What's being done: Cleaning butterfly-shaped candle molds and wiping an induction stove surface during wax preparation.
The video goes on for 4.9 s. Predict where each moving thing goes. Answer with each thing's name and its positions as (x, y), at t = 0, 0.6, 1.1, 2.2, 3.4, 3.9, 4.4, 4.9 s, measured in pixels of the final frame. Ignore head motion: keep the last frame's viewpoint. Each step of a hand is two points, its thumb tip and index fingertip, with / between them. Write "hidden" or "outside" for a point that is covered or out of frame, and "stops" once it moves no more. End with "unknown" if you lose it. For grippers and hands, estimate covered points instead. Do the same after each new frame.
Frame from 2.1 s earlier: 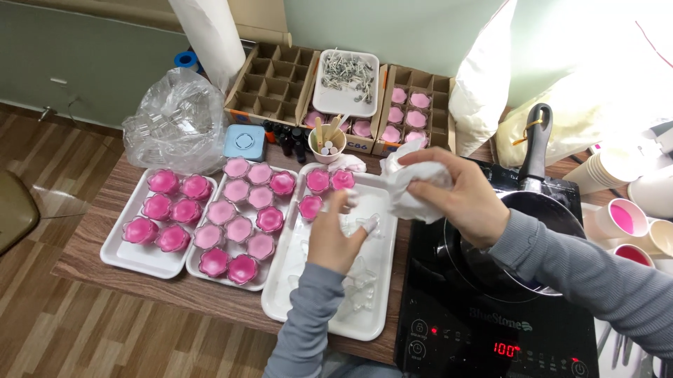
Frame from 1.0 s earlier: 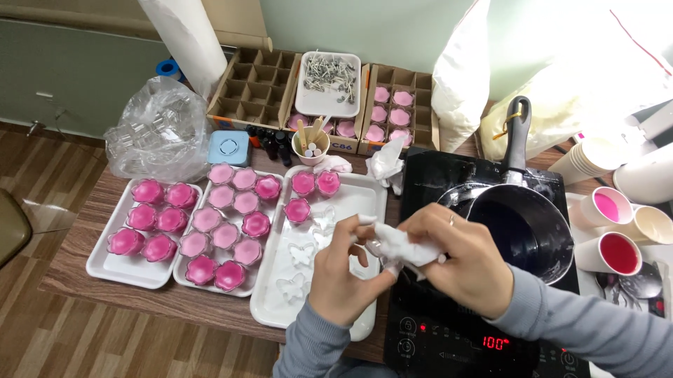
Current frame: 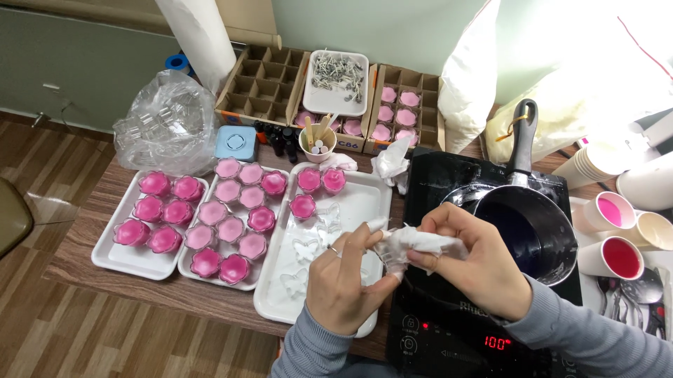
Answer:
crumpled white tissue: (423, 245) (431, 263) (439, 245) (419, 243) (412, 249) (413, 245) (431, 246) (410, 276)
clear butterfly mold: (389, 252) (401, 256) (396, 255) (411, 265) (386, 248) (394, 256) (393, 256) (378, 263)
left hand: (396, 272)/(373, 220) (411, 279)/(392, 224) (404, 275)/(390, 235) (409, 275)/(402, 241) (395, 271)/(371, 232) (400, 268)/(377, 234) (401, 272)/(384, 235) (403, 289)/(389, 251)
right hand: (420, 258)/(425, 238) (417, 273)/(428, 255) (437, 262)/(444, 229) (418, 238)/(412, 226) (427, 268)/(416, 254) (424, 257)/(403, 221) (439, 247)/(428, 225) (425, 288)/(399, 254)

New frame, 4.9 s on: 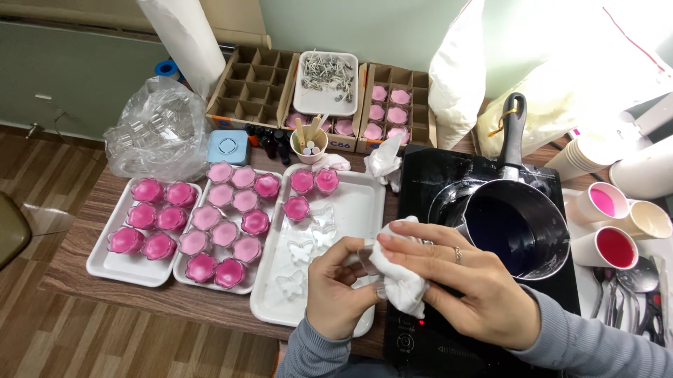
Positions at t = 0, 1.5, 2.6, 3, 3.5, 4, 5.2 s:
crumpled white tissue: (401, 275) (422, 259) (436, 225) (444, 228) (444, 229) (457, 233) (446, 278)
clear butterfly mold: (370, 262) (380, 263) (356, 219) (355, 215) (361, 197) (360, 206) (360, 206)
clear butterfly mold: (323, 217) (323, 217) hidden hidden hidden (326, 211) (365, 251)
left hand: (396, 287)/(381, 250) (406, 282)/(378, 237) (362, 233)/(345, 206) (361, 235)/(356, 223) (356, 204)/(356, 202) (333, 227)/(326, 212) (377, 262)/(348, 230)
right hand: (416, 286)/(388, 253) (437, 263)/(428, 239) (444, 228)/(423, 212) (468, 232)/(437, 208) (468, 230)/(439, 206) (490, 222)/(454, 203) (462, 286)/(457, 249)

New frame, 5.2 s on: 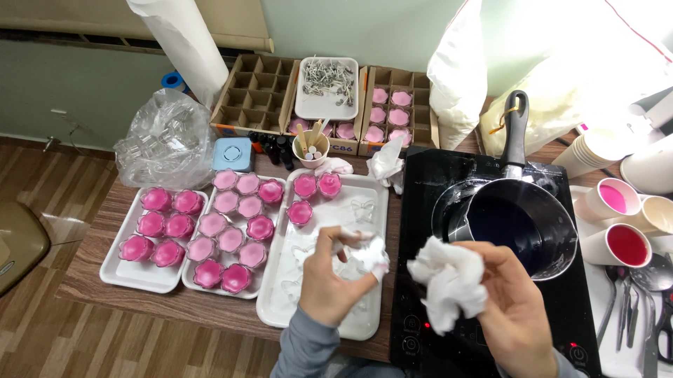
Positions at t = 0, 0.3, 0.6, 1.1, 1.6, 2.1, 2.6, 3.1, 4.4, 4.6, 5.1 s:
crumpled white tissue: (449, 280) (407, 277) (395, 285) (403, 287) (399, 270) (405, 276) (392, 286) (393, 279) (391, 283) (394, 285) (397, 290)
clear butterfly mold: (367, 255) (376, 268) (372, 274) (381, 281) (374, 281) (385, 291) (362, 282) (367, 273) (371, 269) (372, 269) (374, 274)
left hand: (379, 266)/(349, 235) (390, 290)/(371, 250) (385, 285)/(369, 246) (399, 296)/(378, 255) (386, 295)/(355, 263) (392, 305)/(377, 259) (371, 307)/(344, 245) (375, 301)/(358, 246) (375, 289)/(359, 243) (378, 293)/(360, 244) (380, 299)/(364, 247)
right hand: (465, 289)/(459, 251) (420, 300)/(420, 281) (395, 319)/(386, 270) (404, 304)/(399, 284) (402, 295)/(398, 269) (407, 286)/(402, 266) (411, 314)/(391, 282) (405, 306)/(389, 293) (391, 299)/(392, 283) (391, 302)/(398, 285) (392, 306)/(395, 286)

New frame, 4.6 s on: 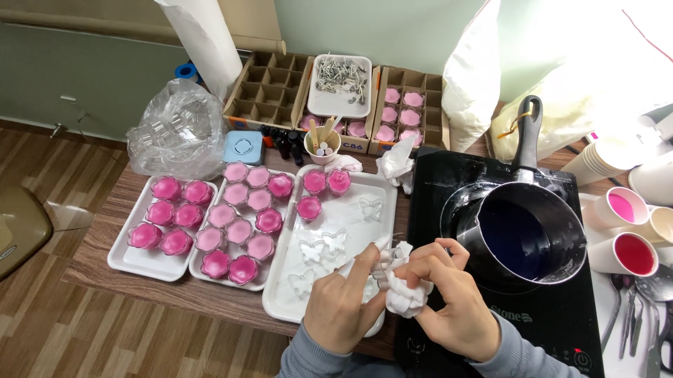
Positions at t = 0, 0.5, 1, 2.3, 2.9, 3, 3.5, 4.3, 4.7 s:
crumpled white tissue: (405, 283) (407, 289) (409, 265) (400, 252) (404, 272) (404, 266) (434, 264) (389, 296) (421, 260)
clear butterfly mold: (384, 267) (384, 272) (379, 275) (387, 292) (374, 272) (375, 271) (382, 270) (373, 289) (365, 229)
left hand: (388, 290)/(372, 241) (390, 297)/(375, 244) (385, 286)/(371, 250) (400, 306)/(390, 266) (374, 275)/(359, 248) (379, 278)/(365, 248) (384, 282)/(374, 249) (384, 308)/(388, 274) (368, 247)/(366, 224)
right hand: (401, 300)/(409, 283) (402, 304)/(405, 285) (409, 282)/(403, 241) (418, 264)/(405, 240) (429, 263)/(409, 244) (433, 260)/(412, 239) (463, 266)/(449, 235) (405, 297)/(396, 279) (437, 262)/(433, 243)

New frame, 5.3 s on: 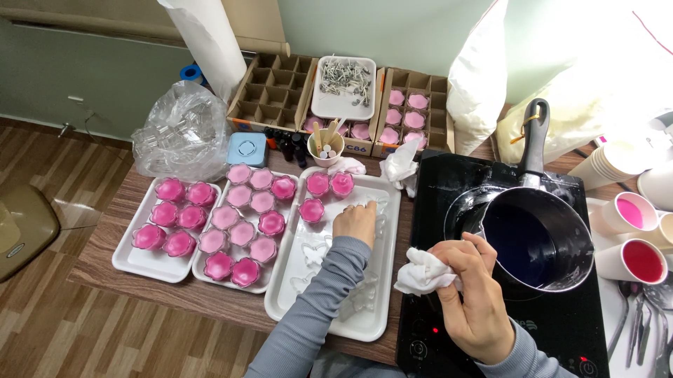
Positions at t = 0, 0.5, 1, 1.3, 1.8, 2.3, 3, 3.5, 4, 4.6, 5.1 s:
crumpled white tissue: (423, 272) (423, 270) (410, 257) (410, 258) (399, 266) (427, 258) (403, 284) (412, 287) (406, 281) (419, 288) (406, 275)
clear butterfly mold: hidden hidden (354, 267) (358, 256) (372, 247) (386, 259) (375, 276) (388, 283) (389, 276) (387, 269) (393, 287)
left hand: (366, 225)/(368, 213) (357, 225)/(361, 207) (359, 269)/(364, 257) (361, 255)/(361, 252) (369, 247)/(361, 236) (395, 281)/(381, 239) (397, 295)/(369, 243) (408, 301)/(389, 259) (399, 287)/(385, 252) (385, 285)/(377, 254) (395, 302)/(385, 264)
right hand: (439, 275)/(435, 258) (439, 274)/(433, 256) (427, 267)/(426, 250) (424, 265)/(424, 250) (411, 273)/(403, 247) (438, 269)/(441, 256) (409, 304)/(401, 271) (411, 307)/(410, 288) (410, 301)/(411, 277) (413, 301)/(421, 279) (414, 291)/(408, 268)

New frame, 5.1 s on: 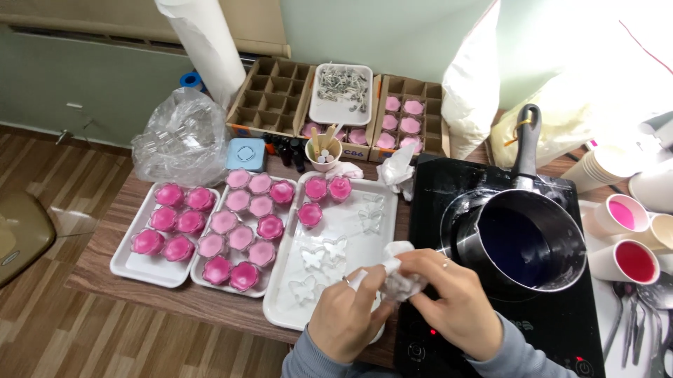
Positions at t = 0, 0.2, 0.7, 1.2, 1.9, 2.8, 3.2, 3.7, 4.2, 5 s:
crumpled white tissue: (402, 272) (398, 268) (398, 268) (386, 278) (389, 267) (376, 281) (380, 281) (380, 283) (411, 241) (399, 236)
clear butterfly mold: (389, 283) (391, 288) (373, 275) (366, 277) (370, 268) (365, 272) (361, 272) (360, 273) (355, 247) (359, 240)
left hand: (391, 299)/(381, 261) (386, 303)/(382, 263) (383, 293)/(362, 256) (370, 295)/(353, 247) (375, 283)/(358, 239) (366, 289)/(357, 235) (377, 290)/(350, 238) (381, 295)/(349, 239) (363, 263)/(357, 237) (366, 258)/(367, 235)
right hand: (410, 288)/(403, 265) (408, 288)/(403, 271) (411, 291)/(404, 263) (399, 303)/(386, 283) (404, 286)/(393, 277) (388, 293)/(381, 273) (387, 296)/(387, 274) (388, 299)/(389, 280) (412, 252)/(425, 231) (413, 244)/(423, 227)

